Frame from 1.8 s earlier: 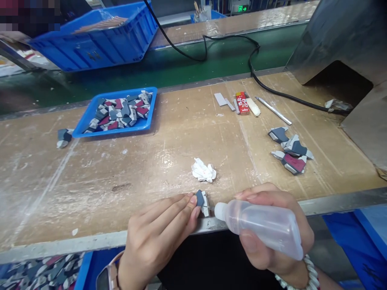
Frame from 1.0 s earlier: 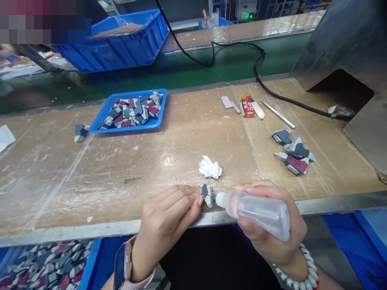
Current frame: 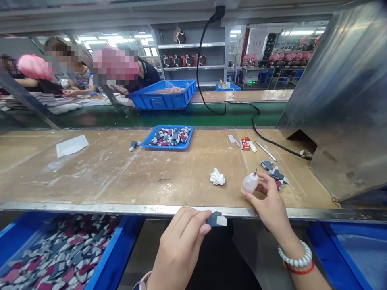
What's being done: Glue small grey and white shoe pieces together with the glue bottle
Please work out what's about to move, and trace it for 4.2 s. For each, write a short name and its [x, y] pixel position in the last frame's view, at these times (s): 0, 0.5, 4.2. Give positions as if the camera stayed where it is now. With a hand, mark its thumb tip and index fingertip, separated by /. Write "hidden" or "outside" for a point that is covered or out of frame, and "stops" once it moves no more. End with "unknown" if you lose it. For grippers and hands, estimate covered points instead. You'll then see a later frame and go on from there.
grey and white shoe piece: [215, 220] outside outside
right hand: [243, 190]/[257, 174] outside/[218, 269] outside

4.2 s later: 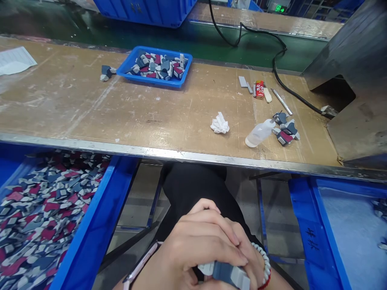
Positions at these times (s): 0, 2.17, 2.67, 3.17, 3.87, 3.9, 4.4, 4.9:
grey and white shoe piece: [225, 274] outside [220, 282] [222, 257] [208, 242] stops
right hand: outside/[218, 255] outside outside unknown

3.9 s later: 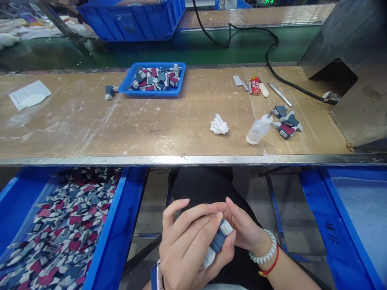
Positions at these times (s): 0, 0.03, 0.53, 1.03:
left hand: [223, 224]/[228, 225] [223, 225]/[229, 225] [224, 223]/[230, 222] [235, 237]/[235, 232]
right hand: [225, 196]/[206, 226] [224, 196]/[206, 226] [223, 199]/[210, 225] [233, 238]/[221, 254]

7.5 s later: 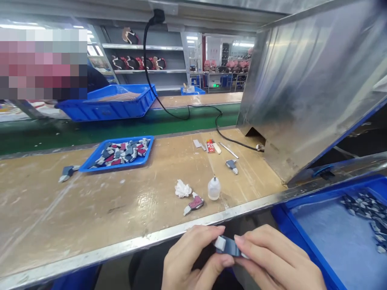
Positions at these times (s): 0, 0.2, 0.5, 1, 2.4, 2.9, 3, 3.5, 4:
grey, white and maroon shoe piece: [230, 246] [223, 279] [210, 271] [193, 260] hidden hidden hidden hidden hidden
grey, white and maroon shoe piece: [195, 204] [195, 204] [195, 204] [195, 204] hidden hidden hidden [186, 213] [185, 208]
left hand: [230, 254]/[224, 230] [220, 284]/[214, 248] unknown

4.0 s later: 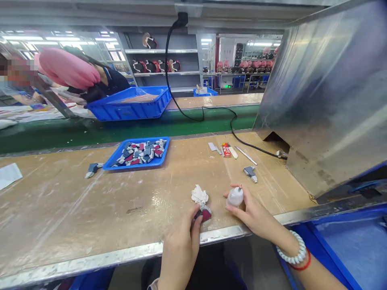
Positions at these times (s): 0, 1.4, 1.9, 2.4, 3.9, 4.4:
translucent glue bottle: [235, 198] hidden [250, 223] [247, 210] [246, 215] [240, 219]
grey, white and maroon shoe piece: [203, 214] hidden hidden [206, 217] [211, 213] [211, 212]

